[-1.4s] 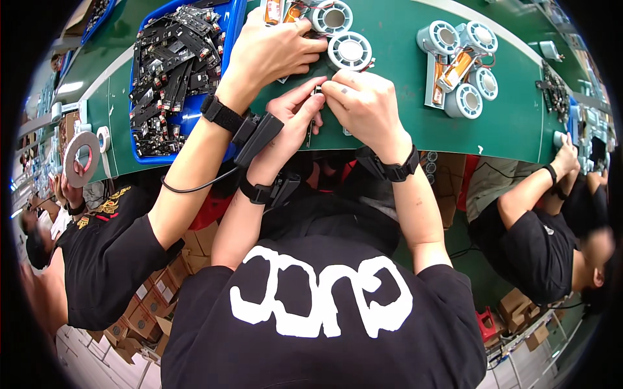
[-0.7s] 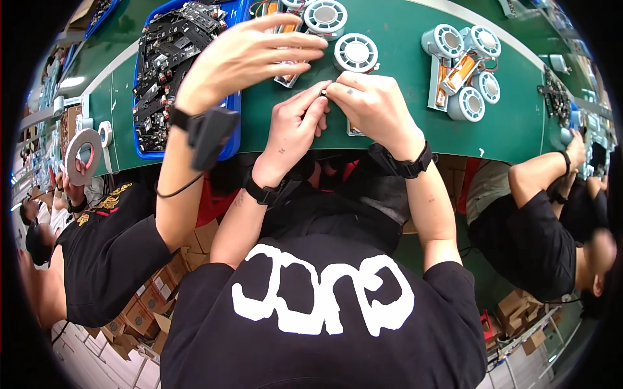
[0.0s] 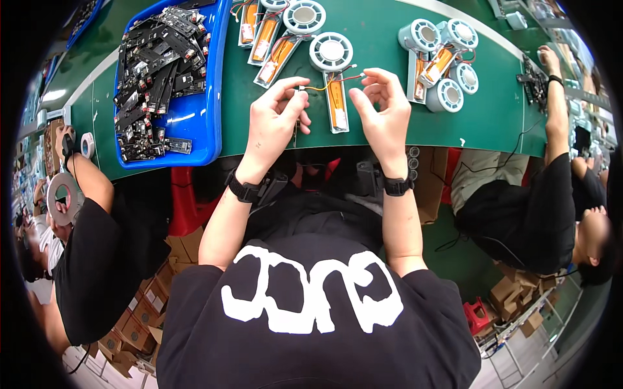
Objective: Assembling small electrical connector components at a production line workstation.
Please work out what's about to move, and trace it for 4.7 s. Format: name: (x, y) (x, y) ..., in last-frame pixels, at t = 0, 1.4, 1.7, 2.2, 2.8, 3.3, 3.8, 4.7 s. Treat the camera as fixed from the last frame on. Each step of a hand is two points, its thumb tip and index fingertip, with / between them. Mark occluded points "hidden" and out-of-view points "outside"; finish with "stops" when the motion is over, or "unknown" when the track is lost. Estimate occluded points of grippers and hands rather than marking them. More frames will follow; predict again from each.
narrow black circuit board: (297, 109) hidden (365, 109) (363, 102) (362, 104) (362, 105) (358, 106) (347, 109)
left hand: (304, 96)/(310, 84) (334, 95)/(341, 86) (338, 94)/(341, 87) (346, 97)/(346, 89) (348, 99)/(348, 93) (348, 99)/(345, 97) (345, 101)/(345, 93) (334, 100)/(337, 88)
right hand: (357, 87)/(363, 76) (369, 108)/(366, 91) (364, 109)/(358, 90) (362, 110)/(357, 87) (361, 110)/(357, 88) (360, 111)/(357, 87) (357, 113)/(351, 89) (350, 117)/(342, 96)

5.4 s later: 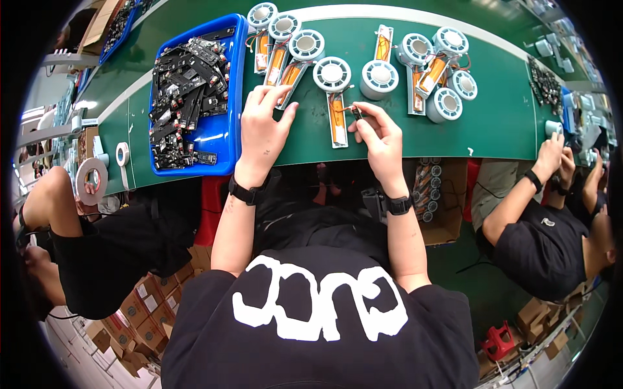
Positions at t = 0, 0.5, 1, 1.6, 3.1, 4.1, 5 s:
light blue handheld fan body: (334, 92) (327, 90) (327, 80) stops
narrow black circuit board: (357, 116) (356, 102) (361, 87) (360, 70) (369, 115) (368, 120) (367, 121)
left hand: (293, 104)/(290, 88) (336, 116)/(334, 103) (345, 96)/(344, 88) (351, 98)/(355, 89) (348, 111)/(349, 96) (355, 108)/(358, 99) (354, 109)/(360, 99)
right hand: (358, 124)/(353, 105) (347, 102)/(342, 80) (361, 94)/(361, 78) (366, 74)/(362, 59) (370, 123)/(369, 103) (364, 126)/(361, 106) (365, 126)/(360, 106)

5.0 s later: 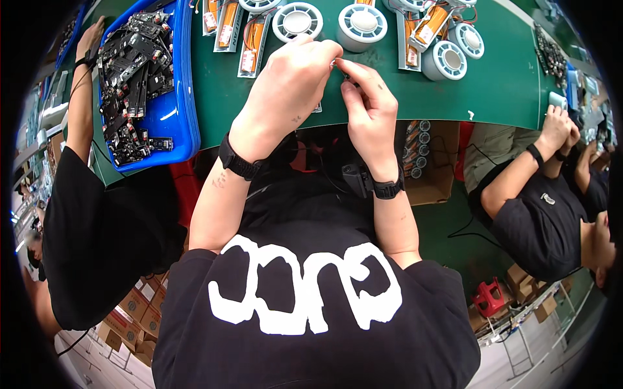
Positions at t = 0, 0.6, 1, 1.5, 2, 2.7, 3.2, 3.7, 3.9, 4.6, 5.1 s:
light blue handheld fan body: (298, 29) (298, 29) (298, 29) (298, 29) (298, 29) (298, 29) (298, 29) (298, 29) (298, 29) (289, 51) (280, 51)
narrow black circuit board: (348, 78) (349, 77) (348, 76) (347, 74) (347, 71) (310, 92) (309, 92) (301, 91) (298, 91) (287, 89) (300, 71)
left hand: (331, 64)/(338, 52) (328, 66)/(328, 57) (328, 64)/(330, 54) (329, 63)/(330, 52) (328, 63)/(330, 52) (292, 84)/(284, 78) (293, 83)/(288, 77) (289, 109)/(299, 98) (291, 105)/(299, 97) (275, 110)/(262, 78) (276, 81)/(273, 67)
right hand: (346, 85)/(338, 61) (344, 83)/(338, 61) (343, 83)/(338, 60) (345, 81)/(338, 58) (346, 79)/(343, 56) (311, 101)/(305, 76) (310, 100)/(301, 77) (320, 115)/(309, 97) (318, 112)/(306, 95) (276, 96)/(286, 69) (289, 81)/(304, 61)

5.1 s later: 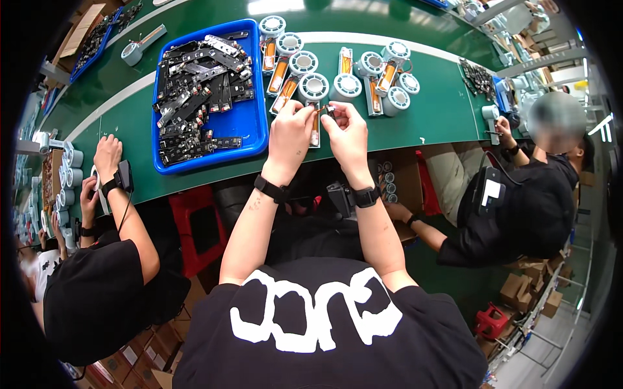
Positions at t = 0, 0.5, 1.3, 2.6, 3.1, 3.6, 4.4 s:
left hand: (315, 116)/(312, 107) (315, 114)/(311, 111) (298, 110)/(299, 102) (309, 125)/(315, 110) (302, 135)/(308, 118) (298, 135)/(299, 126) (334, 121)/(333, 119)
right hand: (322, 117)/(329, 106) (315, 112)/(321, 102) (304, 112)/(312, 106) (323, 121)/(331, 107) (313, 122)/(319, 109) (303, 127)/(328, 103) (374, 84)/(392, 70)

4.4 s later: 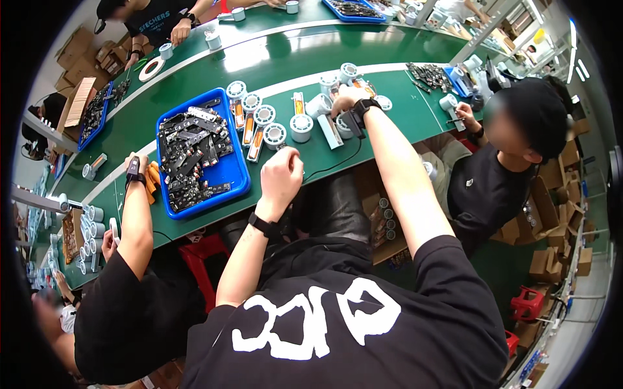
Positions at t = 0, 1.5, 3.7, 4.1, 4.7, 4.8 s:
light blue fan body with orange battery: (333, 89) (259, 77) hidden hidden hidden hidden
light blue fan body with orange battery: (324, 120) (309, 93) hidden hidden hidden hidden
left hand: (296, 156)/(295, 155) (269, 74)/(251, 69) (251, 13)/(236, 14) (260, 70)/(254, 72) (293, 164)/(285, 173) (291, 163)/(287, 172)
right hand: (329, 114)/(344, 97) (323, 117)/(326, 84) outside outside (315, 129)/(312, 114) (293, 158)/(294, 146)

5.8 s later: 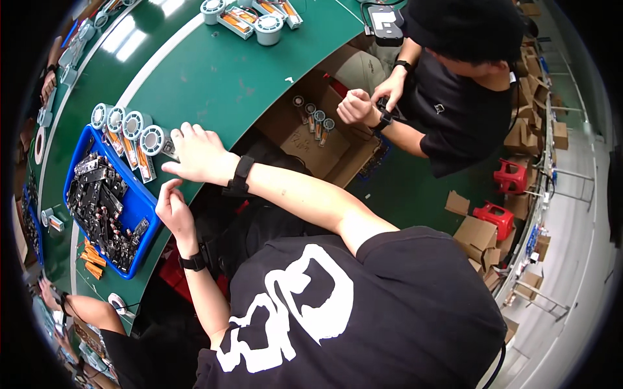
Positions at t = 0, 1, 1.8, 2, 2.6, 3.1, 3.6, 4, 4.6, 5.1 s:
light blue handheld fan body: (164, 145) (157, 9) outside outside hidden hidden hidden hidden hidden hidden
narrow black circuit board: (170, 149) hidden outside outside hidden hidden hidden hidden hidden hidden
light blue fan body with orange battery: (106, 130) (106, 130) (106, 130) (113, 126) (145, 134) (151, 123) (151, 123) (151, 123) (151, 123) (158, 106)
light blue fan body with orange battery: (122, 137) (122, 137) (135, 138) (140, 131) (169, 112) (167, 102) (165, 93) (165, 93) (165, 93) (159, 88)
light blue fan body with orange battery: (139, 144) (139, 144) (155, 139) (161, 138) (187, 122) (186, 110) (186, 99) (186, 99) (186, 99) (190, 77)
left hand: (171, 186)/(179, 182) (192, 184)/(197, 186) (144, 172)/(152, 170) (105, 109)/(95, 104) (137, 124)/(120, 115) (197, 52)/(203, 53) (262, 91)/(257, 90) (271, 118)/(263, 118) (190, 226)/(197, 227) (171, 233)/(173, 235)
right hand: (173, 157)/(180, 138) (163, 15)/outside (131, 127)/(119, 114) (139, 116)/(125, 106) (152, 92)/(153, 72) (215, 157)/(211, 135) (229, 148)/(224, 132) (218, 171)/(213, 158) (187, 151)/(183, 128) (163, 117)/(174, 98)

